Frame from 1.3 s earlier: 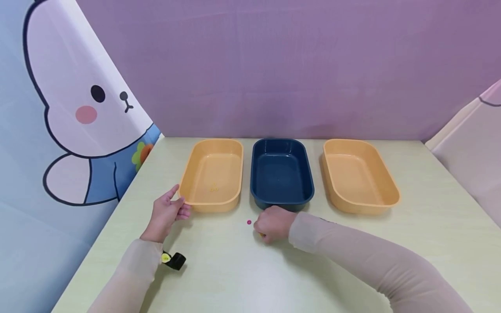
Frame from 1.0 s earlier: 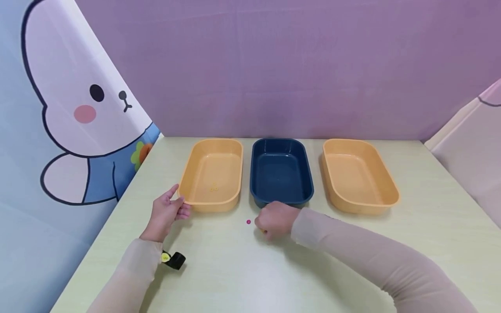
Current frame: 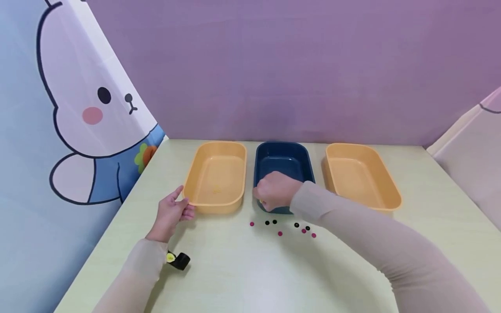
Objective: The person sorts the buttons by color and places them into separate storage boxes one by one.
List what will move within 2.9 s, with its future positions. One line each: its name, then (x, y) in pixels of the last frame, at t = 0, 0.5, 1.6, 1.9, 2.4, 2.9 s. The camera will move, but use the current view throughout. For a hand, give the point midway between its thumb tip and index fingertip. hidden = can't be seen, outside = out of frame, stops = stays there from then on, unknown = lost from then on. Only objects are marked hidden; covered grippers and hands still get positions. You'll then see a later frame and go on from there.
yellow button: (260, 203) hidden (216, 177) (213, 175) hidden hidden
right hand: (262, 202) (247, 192) (219, 178) stops

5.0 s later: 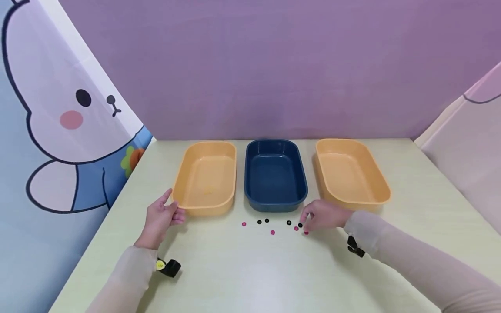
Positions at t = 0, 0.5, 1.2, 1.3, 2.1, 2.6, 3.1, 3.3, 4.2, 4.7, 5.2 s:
pink button: (306, 232) (306, 232) (306, 232) (306, 232) (306, 234) (307, 230) (309, 226) (308, 226) (306, 206) (295, 190) (282, 170)
right hand: (301, 230) (304, 236) (304, 237) (304, 237) (304, 237) (304, 235) (304, 230) (305, 229) (303, 210) (293, 194) (279, 172)

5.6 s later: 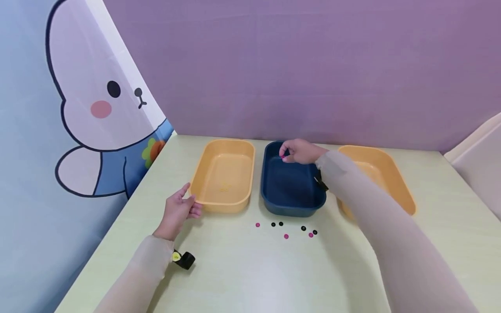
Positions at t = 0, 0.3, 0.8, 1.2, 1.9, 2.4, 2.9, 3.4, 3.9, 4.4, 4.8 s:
pink button: (283, 156) (278, 158) (275, 167) (273, 174) (273, 180) stops
right hand: (280, 159) (277, 159) (272, 168) (271, 175) (271, 180) (270, 176) (272, 185) (291, 203) (314, 218) (313, 228) (310, 238)

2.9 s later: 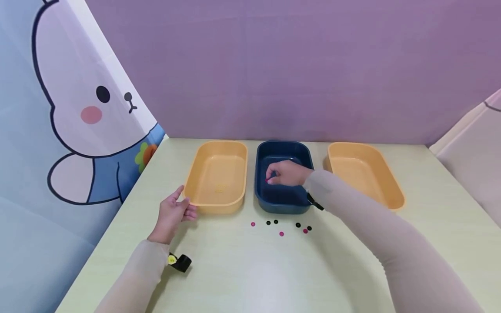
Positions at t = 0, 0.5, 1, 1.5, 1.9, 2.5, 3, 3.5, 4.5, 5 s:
pink button: (305, 231) (305, 231) (305, 231) (305, 231) (305, 231) (307, 230) (308, 231) (308, 232) (308, 223) (310, 209)
right hand: (266, 182) (286, 197) (309, 211) (309, 220) (306, 231) (305, 234) (306, 234) (306, 236) (307, 227) (308, 213)

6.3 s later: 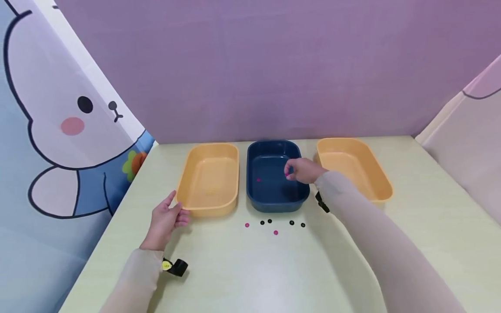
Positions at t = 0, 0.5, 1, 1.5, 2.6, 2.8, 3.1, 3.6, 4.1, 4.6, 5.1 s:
pink button: (287, 176) (275, 169) (266, 167) (265, 175) (261, 179) stops
right hand: (286, 177) (273, 171) (264, 170) (264, 176) (262, 181) (261, 178) (260, 177) (271, 191) (278, 209) (275, 221) (274, 234)

